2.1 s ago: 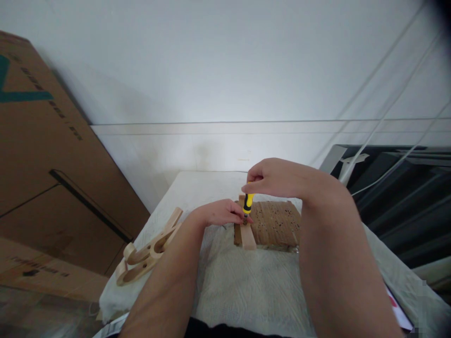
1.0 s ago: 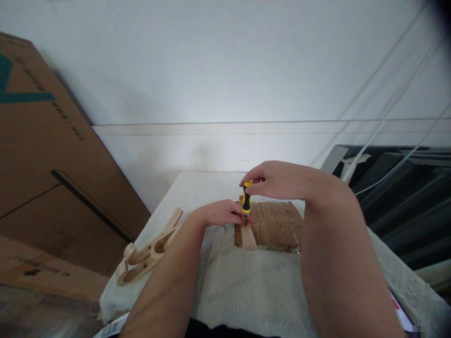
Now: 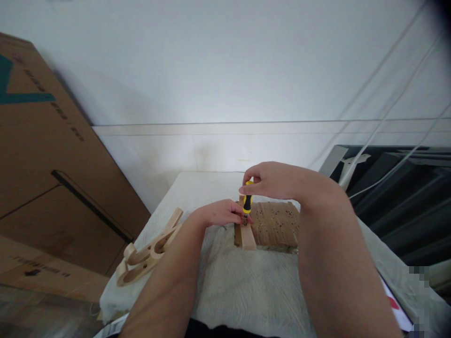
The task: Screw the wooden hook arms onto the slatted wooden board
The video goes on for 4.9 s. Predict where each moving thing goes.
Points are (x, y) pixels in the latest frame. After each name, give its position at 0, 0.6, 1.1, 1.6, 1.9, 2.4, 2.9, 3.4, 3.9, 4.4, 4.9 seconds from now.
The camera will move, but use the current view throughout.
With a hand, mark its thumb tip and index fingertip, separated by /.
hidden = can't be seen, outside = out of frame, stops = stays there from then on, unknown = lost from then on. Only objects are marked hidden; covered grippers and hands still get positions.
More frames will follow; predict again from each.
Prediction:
right hand: (243, 190)/(247, 191) (241, 194)/(249, 194) (246, 191)/(245, 193) (244, 193)/(245, 193) (242, 191)/(250, 193) (245, 190)/(249, 193) (248, 192)/(245, 189) (243, 193)/(261, 199) (244, 187)/(257, 194) (244, 191)/(246, 193) (245, 195)/(257, 200)

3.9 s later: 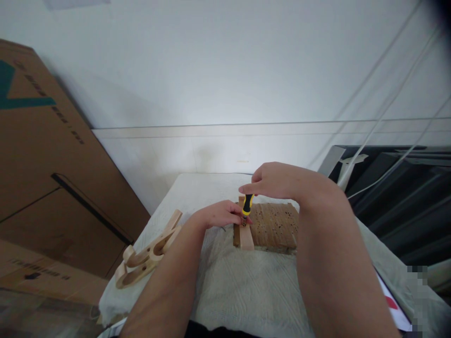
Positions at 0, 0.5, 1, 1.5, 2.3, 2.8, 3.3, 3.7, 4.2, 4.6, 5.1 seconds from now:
yellow and black screwdriver: (247, 204) (247, 204) (246, 207) (246, 202) (248, 205) (249, 206) (243, 205) (235, 204) (235, 204) (240, 203) (244, 203)
right hand: (242, 189)/(256, 195) (242, 193)/(244, 195) (243, 197)/(255, 202) (246, 191)/(246, 195) (242, 196)/(253, 196) (243, 196)/(250, 193) (239, 198)/(246, 196) (240, 191)/(232, 189) (230, 193)/(222, 191) (231, 193)/(234, 190) (233, 193)/(243, 193)

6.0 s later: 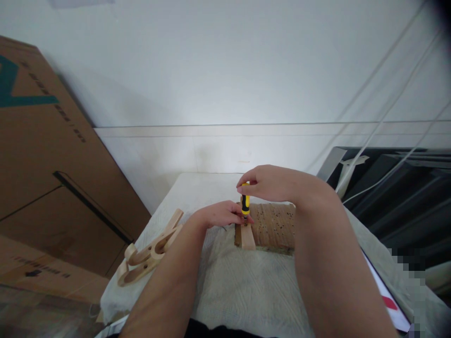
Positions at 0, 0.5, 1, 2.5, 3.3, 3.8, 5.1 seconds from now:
right hand: (242, 189)/(240, 191) (239, 188)/(243, 191) (237, 188)/(244, 191) (248, 196)/(243, 193) (240, 192)/(251, 193) (244, 195)/(245, 195) (245, 195)/(253, 199)

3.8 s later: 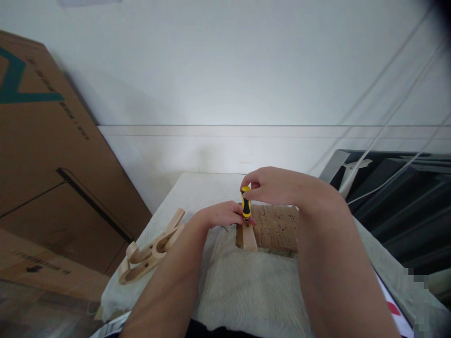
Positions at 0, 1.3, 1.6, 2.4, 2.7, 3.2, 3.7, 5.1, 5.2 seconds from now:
right hand: (246, 196)/(246, 196) (246, 196)/(255, 200) (246, 195)/(245, 195) (253, 194)/(253, 197) (246, 190)/(257, 193) (246, 193)/(257, 196) (246, 194)/(257, 199) (241, 195)/(250, 195) (243, 198)/(245, 194)

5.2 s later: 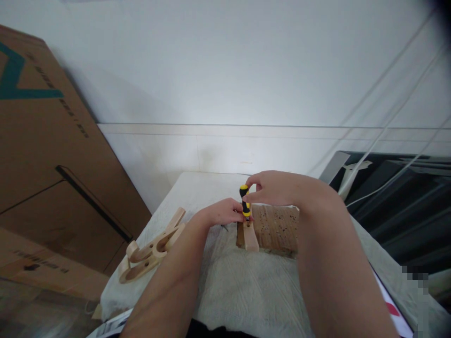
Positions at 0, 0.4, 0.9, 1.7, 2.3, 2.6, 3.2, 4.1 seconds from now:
yellow and black screwdriver: (246, 204) (240, 204) (257, 210) (258, 209) (256, 205) (252, 208) (257, 181) (188, 241)
curved wooden hook arm: (168, 240) (168, 240) (168, 240) (168, 240) (168, 240) (168, 240) (168, 240) (164, 249)
left hand: (246, 222)/(253, 222) (246, 222)/(253, 222) (246, 221)/(251, 225) (251, 220)/(254, 222) (248, 220)/(252, 224) (247, 221)/(253, 223) (230, 183)/(235, 185) (163, 266)/(168, 250)
right hand: (247, 198)/(247, 194) (240, 191)/(232, 185) (247, 190)/(249, 195) (257, 210)/(248, 208) (252, 197)/(253, 197) (252, 201)/(258, 202) (261, 176)/(261, 178) (189, 251)/(198, 241)

